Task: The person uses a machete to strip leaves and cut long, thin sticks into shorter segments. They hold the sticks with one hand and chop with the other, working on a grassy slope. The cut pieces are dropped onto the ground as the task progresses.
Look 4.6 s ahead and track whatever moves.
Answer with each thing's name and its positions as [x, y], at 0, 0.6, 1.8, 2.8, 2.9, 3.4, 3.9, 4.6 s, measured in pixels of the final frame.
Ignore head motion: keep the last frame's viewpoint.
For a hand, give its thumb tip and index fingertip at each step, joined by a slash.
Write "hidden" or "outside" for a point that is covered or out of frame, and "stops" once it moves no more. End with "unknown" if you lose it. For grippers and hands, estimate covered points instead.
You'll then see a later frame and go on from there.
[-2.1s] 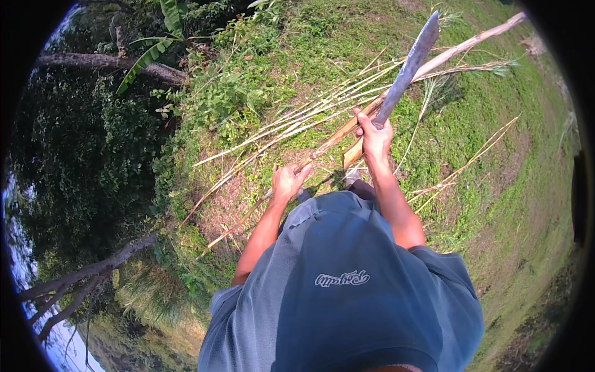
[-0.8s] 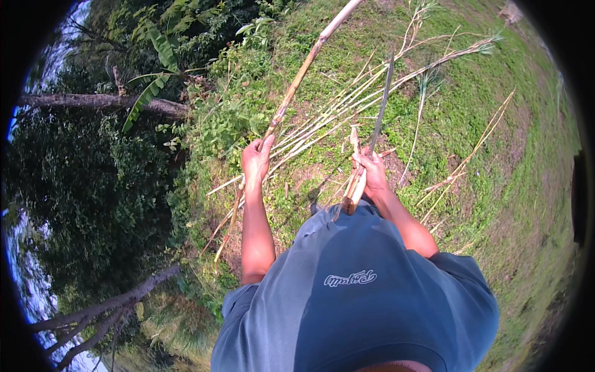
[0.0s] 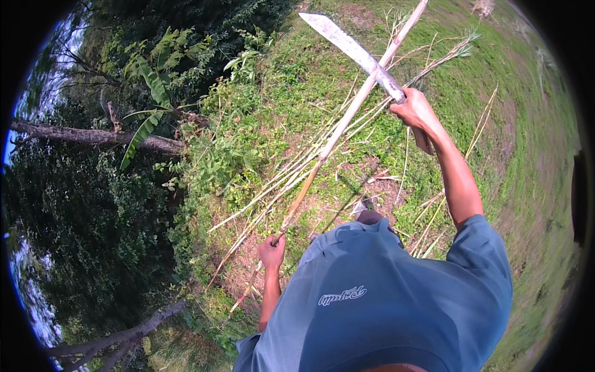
machete with wooden handle: [372, 67] [410, 87] [350, 201] [457, 74] [441, 73] [462, 64] [454, 64] [371, 113]
long yellow-green cane stalk: [321, 161] [341, 171] [353, 181] [385, 153] [372, 153] [367, 151] [354, 151] [352, 140]
left hand: [284, 235]/[278, 246] [296, 240]/[291, 244] [319, 236]/[313, 238] [326, 236]/[321, 239] [332, 216]/[327, 223] [321, 215]/[312, 226] [310, 214]/[302, 225] [315, 202]/[308, 211]
right hand: [393, 111]/[396, 106] [416, 119]/[421, 117] [381, 219]/[385, 210] [438, 87]/[436, 88] [431, 90]/[429, 94] [461, 91]/[465, 89] [452, 101]/[455, 102] [402, 141]/[404, 135]

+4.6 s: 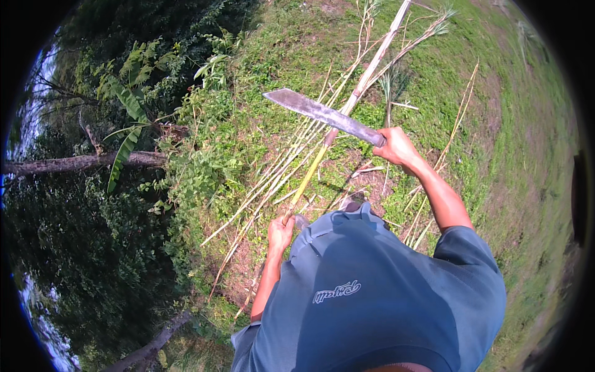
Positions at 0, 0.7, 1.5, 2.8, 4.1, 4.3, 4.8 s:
machete with wooden handle: [341, 122] [395, 96] [401, 92] [408, 109] [296, 128] [287, 149] [290, 138]
long yellow-green cane stalk: [325, 149] [346, 158] [340, 148] [255, 156] [292, 173] [292, 173] [290, 183]
left hand: [293, 218]/[288, 228] [309, 223]/[310, 222] [298, 222]/[295, 228] [257, 209]/[255, 219] [281, 211]/[281, 210] [280, 213]/[279, 217] [282, 218]/[282, 226]
right hand: [377, 149]/[379, 141] [420, 125]/[428, 119] [414, 132]/[421, 125] [399, 143]/[403, 150] [332, 163]/[334, 154] [322, 183]/[324, 175] [328, 171]/[331, 162]

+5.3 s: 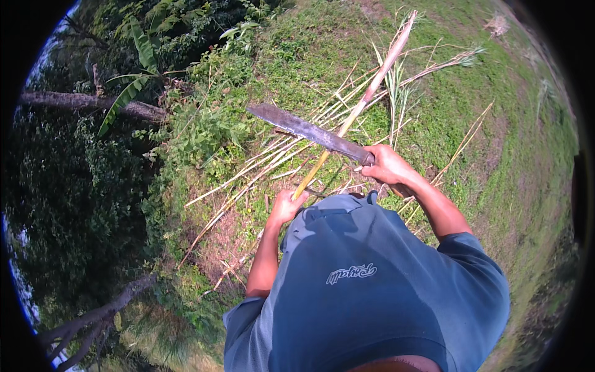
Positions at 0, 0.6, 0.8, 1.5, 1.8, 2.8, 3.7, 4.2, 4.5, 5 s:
machete with wooden handle: [330, 141] [346, 109] [363, 87] [338, 123] [333, 125] [372, 109] [332, 151] [402, 119] [385, 128] [407, 124]
long yellow-green cane stalk: [325, 155] [319, 148] [325, 148] [328, 152] [326, 153] [329, 161] [337, 171] [341, 170] [345, 171] [348, 173]
left hand: [308, 194]/[299, 204] [300, 184]/[296, 183] [305, 186]/[301, 186] [308, 188]/[302, 193] [309, 184]/[305, 189] [311, 188]/[301, 197] [325, 197]/[314, 201] [315, 201]/[317, 200] [317, 200]/[320, 201] [329, 204]/[318, 204]
right hand: [366, 168]/[360, 157] [371, 150]/[371, 144] [382, 131]/[382, 125] [374, 156]/[372, 146] [360, 164]/[360, 155] [386, 154]/[386, 152] [360, 187]/[360, 178] [400, 169]/[402, 169] [392, 178]/[394, 172] [404, 172]/[407, 171]

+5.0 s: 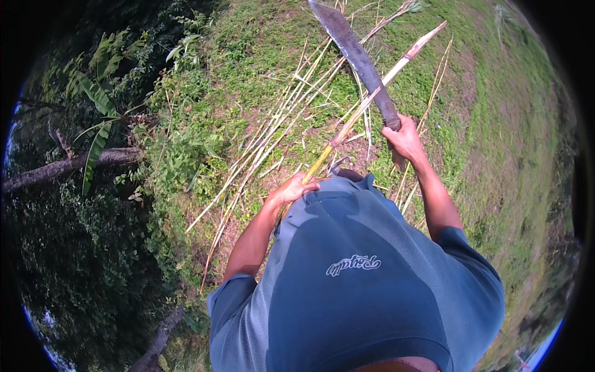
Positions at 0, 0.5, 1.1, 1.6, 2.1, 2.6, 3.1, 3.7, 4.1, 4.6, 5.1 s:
machete with wooden handle: [372, 82] [323, 134] [317, 132] [310, 124] [318, 59] [316, 91] [325, 97] [310, 141] [391, 40] [394, 10] [380, 3]
long yellow-green cane stalk: [329, 149] [326, 153] [318, 151] [313, 153] [300, 159] [310, 146] [322, 137] [328, 136] [314, 139] [313, 134] [313, 142]
left hand: [320, 186]/[309, 189] [318, 174]/[313, 180] [311, 171]/[306, 174] [307, 176]/[304, 177] [288, 196]/[289, 198] [292, 186]/[286, 185] [303, 175]/[300, 173] [310, 173]/[305, 173] [289, 199]/[286, 206] [302, 189]/[298, 198] [299, 203]/[295, 208]
right hand: [384, 130]/[387, 129] [356, 167]/[352, 158] [354, 160]/[351, 152] [340, 159]/[342, 154] [311, 90]/[313, 93] [333, 124]/[344, 128] [347, 139]/[354, 137] [347, 163]/[347, 156] [383, 70]/[387, 79] [400, 36]/[399, 33] [398, 31]/[400, 32]

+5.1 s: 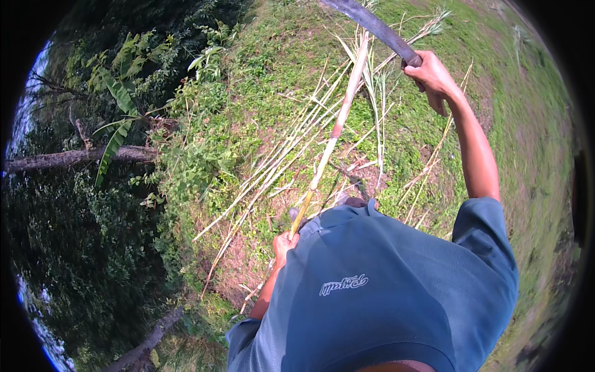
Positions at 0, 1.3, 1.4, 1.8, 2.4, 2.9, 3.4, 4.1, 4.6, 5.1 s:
machete with wooden handle: [389, 37] [329, 142] [328, 129] [402, 52] [415, 68] [387, 71] [338, 129] [366, 100] [421, 82] [446, 73]
left hand: [298, 232]/[295, 237] [300, 229]/[295, 232] [298, 228]/[292, 231] [287, 233]/[284, 238] [287, 233]/[284, 239] [289, 234]/[287, 237] [291, 234]/[288, 238] [292, 225]/[284, 229] [288, 219]/[283, 232] [279, 212]/[281, 228]
right hand: [406, 69]/[409, 70] [373, 161]/[376, 158] [374, 155]/[376, 152] [403, 84]/[407, 88] [417, 102]/[421, 104] [408, 114]/[411, 116] [373, 166]/[378, 165] [385, 147]/[389, 148] [416, 125]/[418, 128] [436, 108]/[437, 111]

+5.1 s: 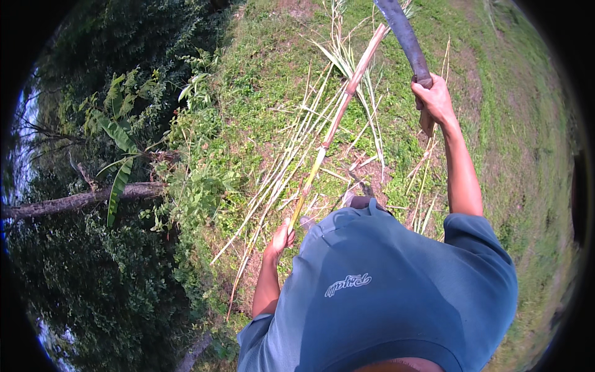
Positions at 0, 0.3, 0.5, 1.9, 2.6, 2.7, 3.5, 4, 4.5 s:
machete with wooden handle: [412, 48] [386, 52] [335, 105] [370, 67] [417, 47] [425, 55] [400, 97] [402, 51] [344, 79]
long yellow-green cane stalk: [314, 170] [316, 171] [318, 175] [321, 179] [329, 174] [331, 173] [317, 173] [310, 167] [315, 173]
left hand: [286, 220]/[290, 234] [288, 218]/[292, 233] [291, 216]/[295, 231] [297, 215]/[303, 229] [295, 218]/[299, 235] [296, 219]/[299, 235] [287, 218]/[292, 233] [282, 217]/[290, 229] [283, 221]/[288, 235]
right hand: [411, 84]/[413, 87] [399, 95]/[403, 96] [377, 138]/[379, 136] [377, 109]/[378, 109] [389, 66]/[389, 74] [394, 67]/[392, 75] [370, 127]/[372, 131] [393, 86]/[398, 87] [382, 115]/[386, 117]

